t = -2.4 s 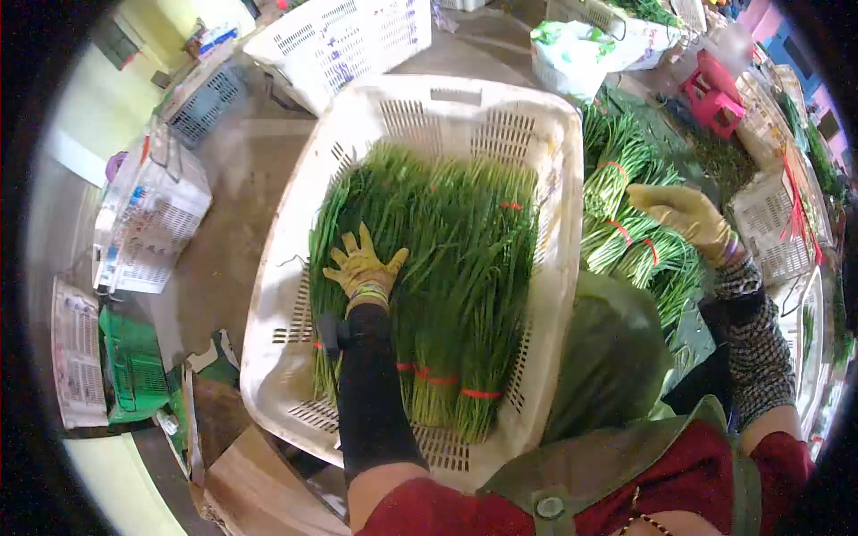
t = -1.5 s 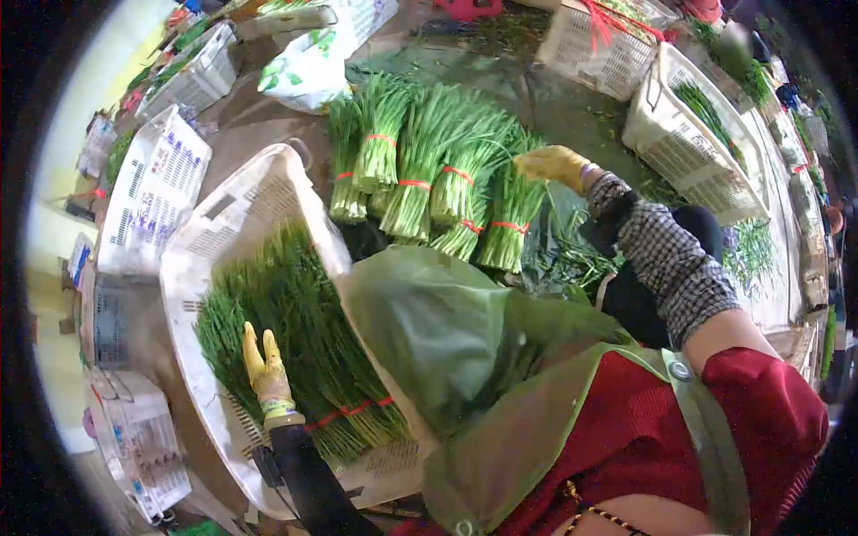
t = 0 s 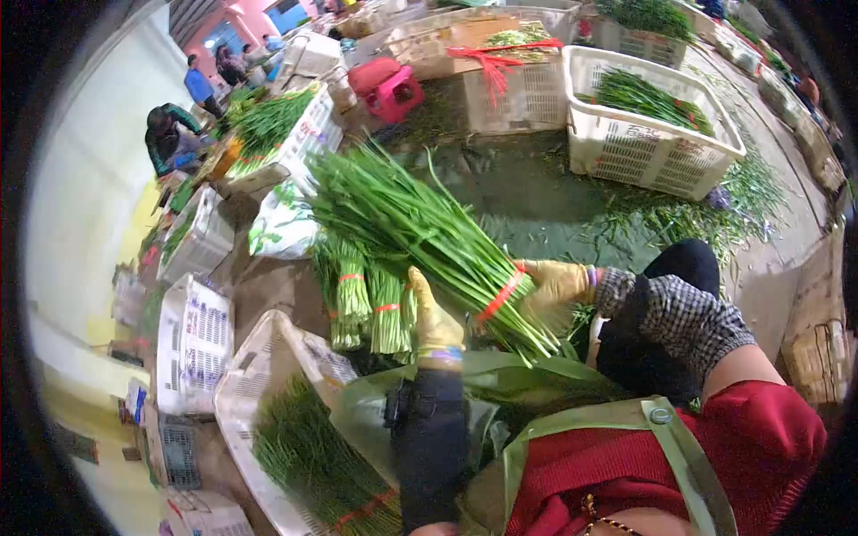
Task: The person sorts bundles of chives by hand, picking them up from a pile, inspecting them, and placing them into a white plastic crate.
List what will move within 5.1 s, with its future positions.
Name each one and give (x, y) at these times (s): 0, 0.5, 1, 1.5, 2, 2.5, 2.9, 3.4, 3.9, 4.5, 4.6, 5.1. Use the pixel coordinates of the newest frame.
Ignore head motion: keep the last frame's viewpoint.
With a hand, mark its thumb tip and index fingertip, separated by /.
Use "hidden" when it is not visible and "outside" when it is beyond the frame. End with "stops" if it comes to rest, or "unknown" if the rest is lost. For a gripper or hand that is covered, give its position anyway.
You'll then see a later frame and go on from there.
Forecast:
chive bundle with red band: (436, 244) (448, 251) (449, 247) (439, 256) (441, 257) (449, 243) (440, 243) (457, 239) (438, 260) (488, 258) (493, 253) (477, 296)
left hand: (407, 275)/(430, 258) (464, 286)/(465, 270) (436, 286)/(445, 272) (427, 283)/(438, 268) (408, 281)/(425, 262) (415, 282)/(447, 263) (454, 280)/(453, 272) (452, 284)/(459, 275) (423, 283)/(438, 275) (439, 290)/(400, 254) (466, 299)/(435, 252) (467, 284)/(444, 261)
right hand: (518, 313)/(493, 280) (470, 285)/(486, 215) (493, 243)/(485, 237) (504, 217)/(500, 222) (491, 300)/(479, 267) (501, 268)/(484, 263) (474, 289)/(485, 215) (489, 251)/(483, 234) (493, 264)/(494, 243) (507, 239)/(502, 259) (512, 234)/(506, 254) (499, 231)/(479, 299)

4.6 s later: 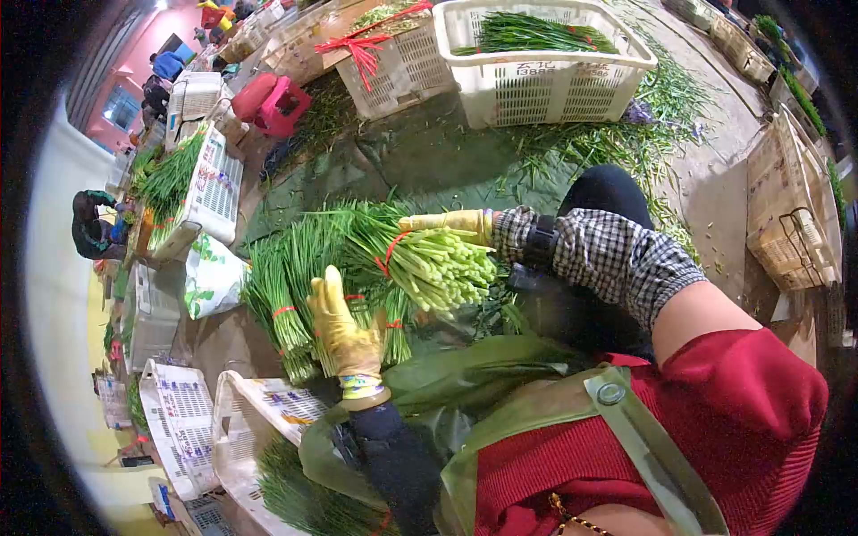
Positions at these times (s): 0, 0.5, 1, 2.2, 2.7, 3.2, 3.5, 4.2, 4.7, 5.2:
chive bundle with red band: (395, 248) (388, 301) (383, 298) outside (295, 473) (302, 444) (294, 442) (286, 444) hidden hidden
chive bundle with red band: hidden hidden hidden (349, 278) (349, 278) (349, 278) (349, 278) (348, 260) (310, 235) (301, 284)
left hand: (380, 306)/(329, 271) (369, 296)/(340, 278) (348, 298)/(325, 281) outside (301, 479)/(294, 475) (315, 427)/(302, 434) (320, 435)/(304, 442) (306, 441)/(283, 447) (270, 343)/(297, 321) (326, 321)/(337, 290)
right hand: (404, 223)/(404, 247) (385, 228)/(392, 304) (404, 320)/(373, 241) (381, 370)/(331, 358) (403, 359)/(380, 347) (392, 322)/(387, 311) (356, 316)/(366, 286) (346, 278)/(352, 287) (391, 289)/(367, 263) (374, 323)/(353, 234)

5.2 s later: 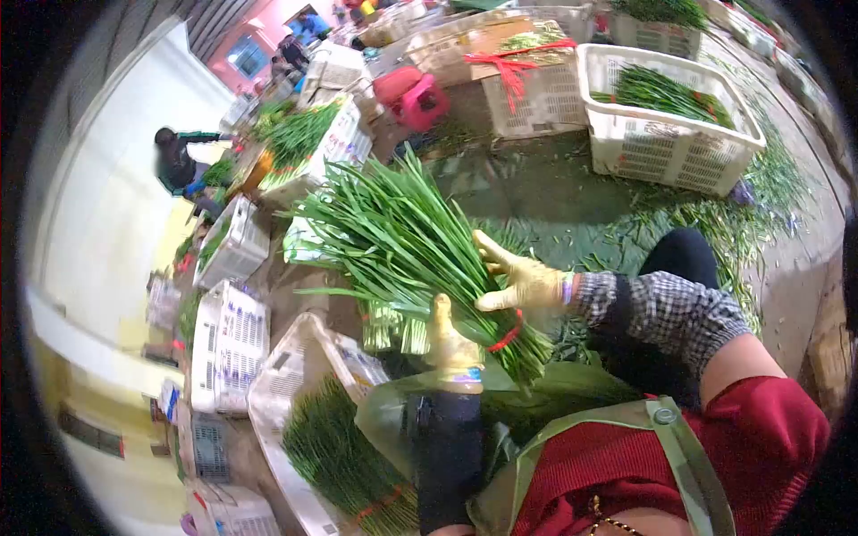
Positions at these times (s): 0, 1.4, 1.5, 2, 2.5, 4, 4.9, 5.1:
chive bundle with red band: (422, 261) (456, 246) (454, 246) (447, 262) (428, 274) (438, 254) (439, 252) (429, 260)
left hand: (438, 297)/(453, 276) (458, 299)/(457, 284) (457, 298)/(458, 286) (438, 296)/(435, 278) (423, 294)/(446, 272) (439, 299)/(451, 287) (447, 300)/(452, 291) (440, 300)/(448, 290)
right hand: (482, 309)/(483, 234) (480, 266)/(477, 245) (478, 266)/(477, 243) (488, 317)/(498, 256) (485, 297)/(478, 287) (493, 220)/(499, 177) (520, 170)/(514, 164) (513, 216)/(509, 205)

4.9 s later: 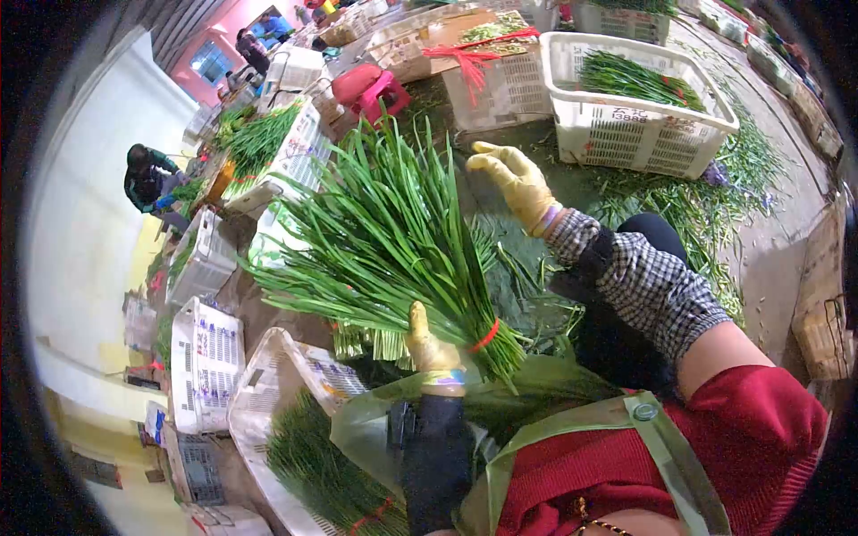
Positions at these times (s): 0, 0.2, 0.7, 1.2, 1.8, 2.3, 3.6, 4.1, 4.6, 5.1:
chive bundle with red band: (402, 255) (394, 263) (431, 264) (478, 271) (394, 311) (334, 336) (327, 423) (322, 428) stops
chive bundle with red band: hidden hidden (389, 290) (389, 290) (389, 290) (389, 290) (389, 290) (389, 290) (389, 284) (409, 260)
left hand: (414, 305)/(418, 295) (406, 306)/(414, 293) (417, 295)/(374, 290) (477, 336)/(424, 268) (361, 311)/(357, 280) (376, 363)/(370, 330) (332, 431)/(319, 429) (334, 442)/(310, 439) (357, 475)/(333, 470) (314, 372)/(305, 346)
right hand: (483, 164)/(476, 157) (478, 212)/(473, 200) (459, 259)/(450, 284) (476, 257)/(466, 301) (442, 338)/(422, 282) (397, 384)/(340, 287) (432, 344)/(426, 336) (393, 330)/(404, 306) (385, 326)/(399, 317) (415, 262)/(407, 274)

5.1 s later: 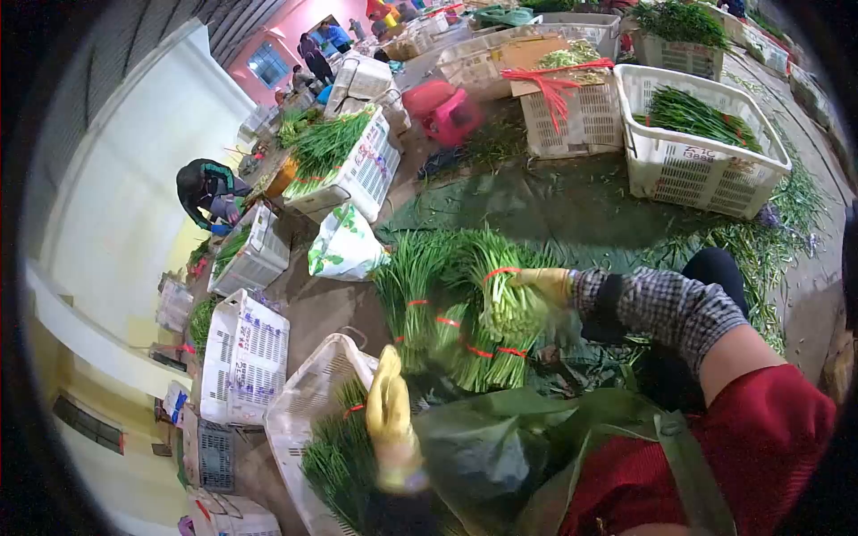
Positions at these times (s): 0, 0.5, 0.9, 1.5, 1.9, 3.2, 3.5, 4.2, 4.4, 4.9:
chive bundle with red band: (499, 281) (484, 283) (503, 285) (500, 278) (504, 268) (472, 287) (503, 268) (510, 269) (507, 268) (495, 298)
left hand: (411, 388)/(402, 359) (480, 313)/(507, 286) (517, 323)/(525, 307) (505, 324)/(510, 306) (501, 324)/(507, 309) (490, 319)/(502, 303) (523, 321)/(514, 310) (507, 319)/(513, 309) (508, 318)/(520, 308) (477, 322)/(498, 305)
right hand: (507, 284)/(496, 295) (592, 372)/(552, 332) (535, 328)/(551, 249) (541, 290)/(530, 274) (545, 294)/(529, 273) (543, 316)/(533, 270) (533, 296)/(533, 262) (541, 277)/(535, 281) (543, 279)/(537, 278) (553, 316)/(548, 309)

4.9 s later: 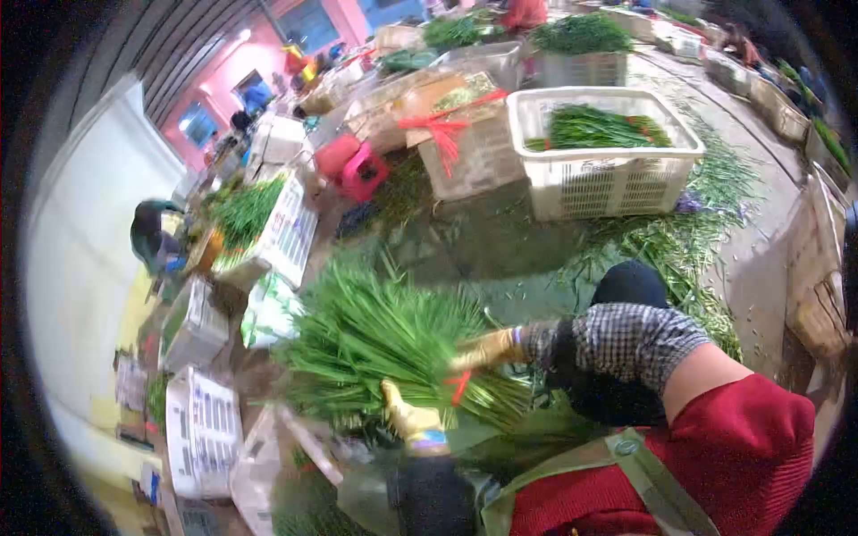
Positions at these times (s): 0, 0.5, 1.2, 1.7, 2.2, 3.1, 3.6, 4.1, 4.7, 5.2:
chive bundle with red band: (395, 355) (451, 337) (435, 373) (434, 368) (390, 377) outside (321, 512) stops
left hand: (383, 379)/(402, 360) (439, 370)/(391, 351) (414, 372)/(395, 355) (416, 381)/(391, 352) (445, 412)/(403, 373) outside (315, 512)/(305, 513) (317, 509)/(301, 513) (357, 520)/(321, 524) (355, 517)/(321, 522)
right hand: (451, 364)/(455, 354) (460, 323)/(466, 355) (443, 334)/(448, 351) (448, 395)/(418, 331) (402, 439)/(355, 329) (440, 436)/(411, 419) (441, 420)/(422, 412) (450, 428)/(434, 417) (422, 416)/(417, 407) (348, 390)/(363, 369)

